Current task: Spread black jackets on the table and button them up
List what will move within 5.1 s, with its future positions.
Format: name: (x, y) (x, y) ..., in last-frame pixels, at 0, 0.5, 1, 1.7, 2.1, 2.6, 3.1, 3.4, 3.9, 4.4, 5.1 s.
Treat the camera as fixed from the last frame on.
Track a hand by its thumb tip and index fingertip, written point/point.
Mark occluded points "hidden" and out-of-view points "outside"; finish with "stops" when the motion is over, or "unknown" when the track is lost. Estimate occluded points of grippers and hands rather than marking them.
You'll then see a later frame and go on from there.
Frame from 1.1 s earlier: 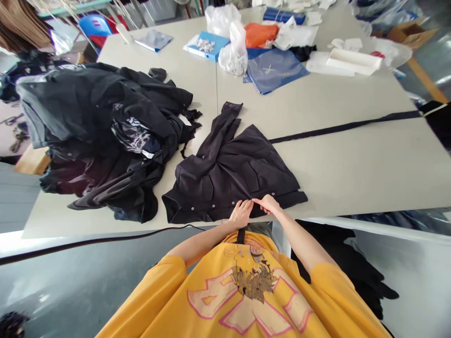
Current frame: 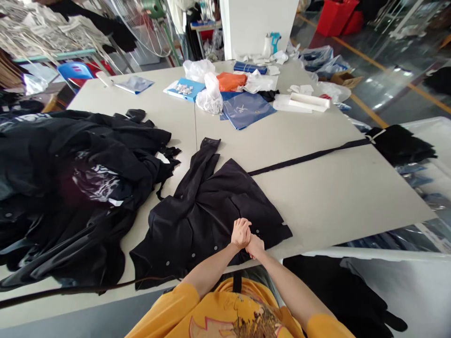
black buttoned jacket: (206, 216) (205, 216) (204, 214) (211, 212) (214, 211) (213, 212) (213, 213) (212, 213) (212, 212) (206, 218) (207, 212)
left hand: (248, 228)/(252, 227) (247, 226)/(251, 226) (247, 227)/(250, 227) (258, 231)/(258, 232) (260, 235)/(261, 234) (255, 246)/(264, 238) (254, 250)/(260, 238) (255, 252)/(260, 240) (261, 232)/(268, 232) (274, 230)/(277, 230) (275, 228)/(276, 229)
right hand: (247, 248)/(247, 253) (245, 244)/(247, 253) (249, 241)/(250, 252) (263, 251)/(258, 239) (263, 252)/(258, 240) (269, 256)/(265, 241) (261, 235)/(268, 250) (258, 235)/(267, 252) (259, 238)/(267, 252) (267, 242)/(268, 251) (266, 237)/(268, 248)

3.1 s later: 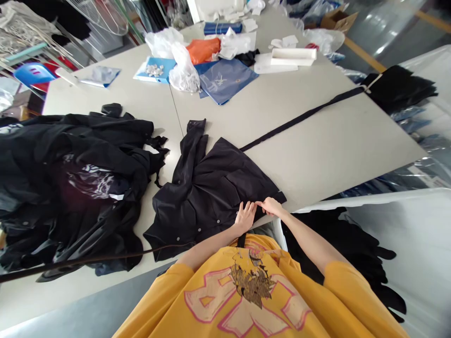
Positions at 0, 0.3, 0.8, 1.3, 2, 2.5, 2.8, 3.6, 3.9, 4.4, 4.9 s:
black buttoned jacket: (209, 190) (207, 190) (207, 189) (203, 195) (203, 189) (202, 198) (203, 202) (147, 215) (138, 217) (139, 215) (134, 225)
left hand: (252, 215)/(256, 204) (252, 216)/(257, 206) (255, 198)/(262, 196) (267, 194)/(270, 194) (268, 193)/(270, 193) (259, 196)/(264, 196) (227, 221)/(233, 212) (88, 242)/(84, 235) (127, 192)/(127, 186) (193, 169)/(194, 166) (187, 187)/(193, 193)
right hand: (256, 201)/(264, 213) (253, 201)/(264, 214) (255, 204)/(263, 214) (263, 206)/(263, 213) (261, 202)/(263, 210) (257, 204)/(260, 213) (250, 202)/(258, 217) (270, 183)/(268, 190) (274, 191)/(273, 198) (272, 192)/(273, 199) (211, 189)/(208, 190)

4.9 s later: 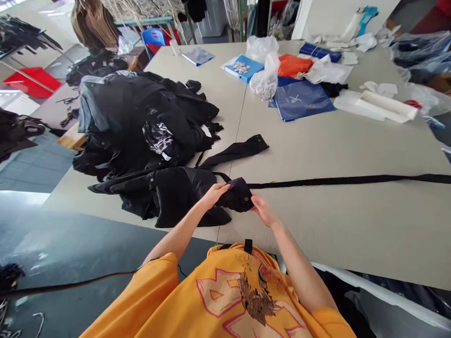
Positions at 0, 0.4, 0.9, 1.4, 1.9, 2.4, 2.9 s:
black buttoned jacket: (180, 192) (180, 199) (183, 200) (188, 198) (191, 198) (191, 197) (188, 196)
left hand: (232, 184)/(232, 190) (250, 211)/(251, 205) (244, 197)/(235, 205) (255, 208)/(258, 208) (260, 217)/(260, 215) (260, 216)/(260, 215) (254, 217)/(261, 207)
right hand: (252, 198)/(245, 195) (251, 205)/(247, 210) (251, 220)/(249, 217) (259, 208)/(259, 216) (261, 211)/(259, 218) (260, 210)/(261, 218) (261, 207)/(260, 211)

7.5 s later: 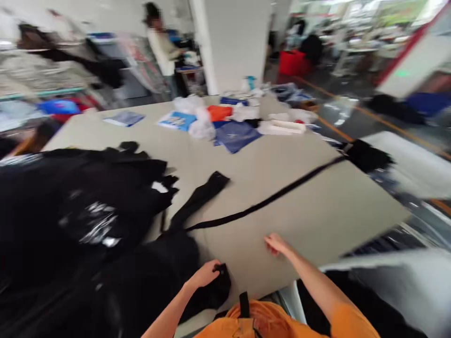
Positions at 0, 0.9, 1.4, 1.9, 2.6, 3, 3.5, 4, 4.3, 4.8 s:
black buttoned jacket: (137, 286) (127, 280) (132, 289) (141, 293) (148, 292) (149, 293) (152, 295) (150, 296) (147, 298) (146, 297)
left hand: (217, 277)/(219, 275) (218, 182)/(214, 180) (231, 208)/(230, 205) (236, 267)/(239, 260) (250, 297)/(248, 294) (248, 296)/(246, 294) (242, 271)/(240, 270) (246, 269)/(239, 270) (245, 267)/(243, 262) (250, 266)/(246, 265)
right hand: (262, 240)/(267, 251) (258, 232)/(265, 247) (258, 232)/(265, 246) (262, 242)/(259, 253) (260, 261)/(251, 282) (255, 257)/(255, 259) (246, 267)/(250, 273) (248, 266)/(248, 273) stops

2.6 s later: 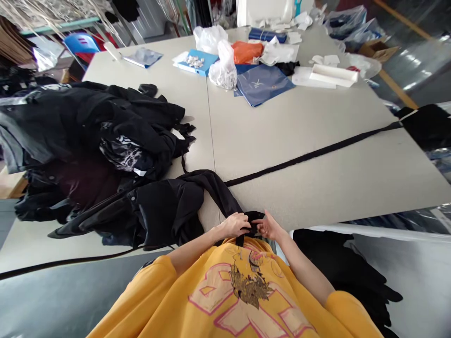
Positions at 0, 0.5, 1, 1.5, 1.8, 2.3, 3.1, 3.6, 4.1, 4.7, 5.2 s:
black buttoned jacket: (169, 208) (169, 209) (171, 208) (170, 209) (168, 209) (167, 210) (158, 211) (160, 212) (160, 214) (164, 212) (166, 214)
left hand: (250, 232)/(249, 230) (248, 230)/(247, 229) (247, 211)/(245, 211) (250, 211)/(244, 211) (250, 209)/(249, 206) (254, 210)/(251, 209) (249, 194)/(248, 199) (248, 199)/(249, 202) (247, 197)/(246, 202) (246, 195)/(246, 194) (252, 201)/(252, 198)
right hand: (264, 211)/(252, 224) (261, 206)/(260, 207) (251, 208)/(253, 214) (252, 208)/(251, 214) (251, 208)/(250, 212) (250, 208)/(251, 212) (244, 202)/(245, 205) (248, 202)/(248, 209) (250, 198)/(250, 205) (251, 194)/(253, 200) (253, 195)/(259, 208)

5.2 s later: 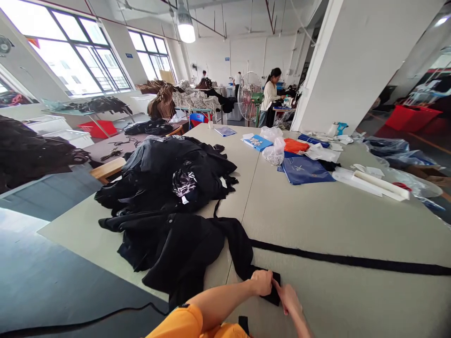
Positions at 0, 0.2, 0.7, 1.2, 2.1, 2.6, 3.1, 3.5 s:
black buttoned jacket: (183, 250) (182, 249) (184, 247) (183, 247) (191, 243) stops
left hand: (271, 285)/(271, 281) (271, 284)/(270, 281) (268, 289)/(270, 278) (271, 288)/(272, 276) (288, 274)/(292, 278) (289, 273)/(293, 274) (290, 273)/(294, 276) (229, 233)/(234, 231)

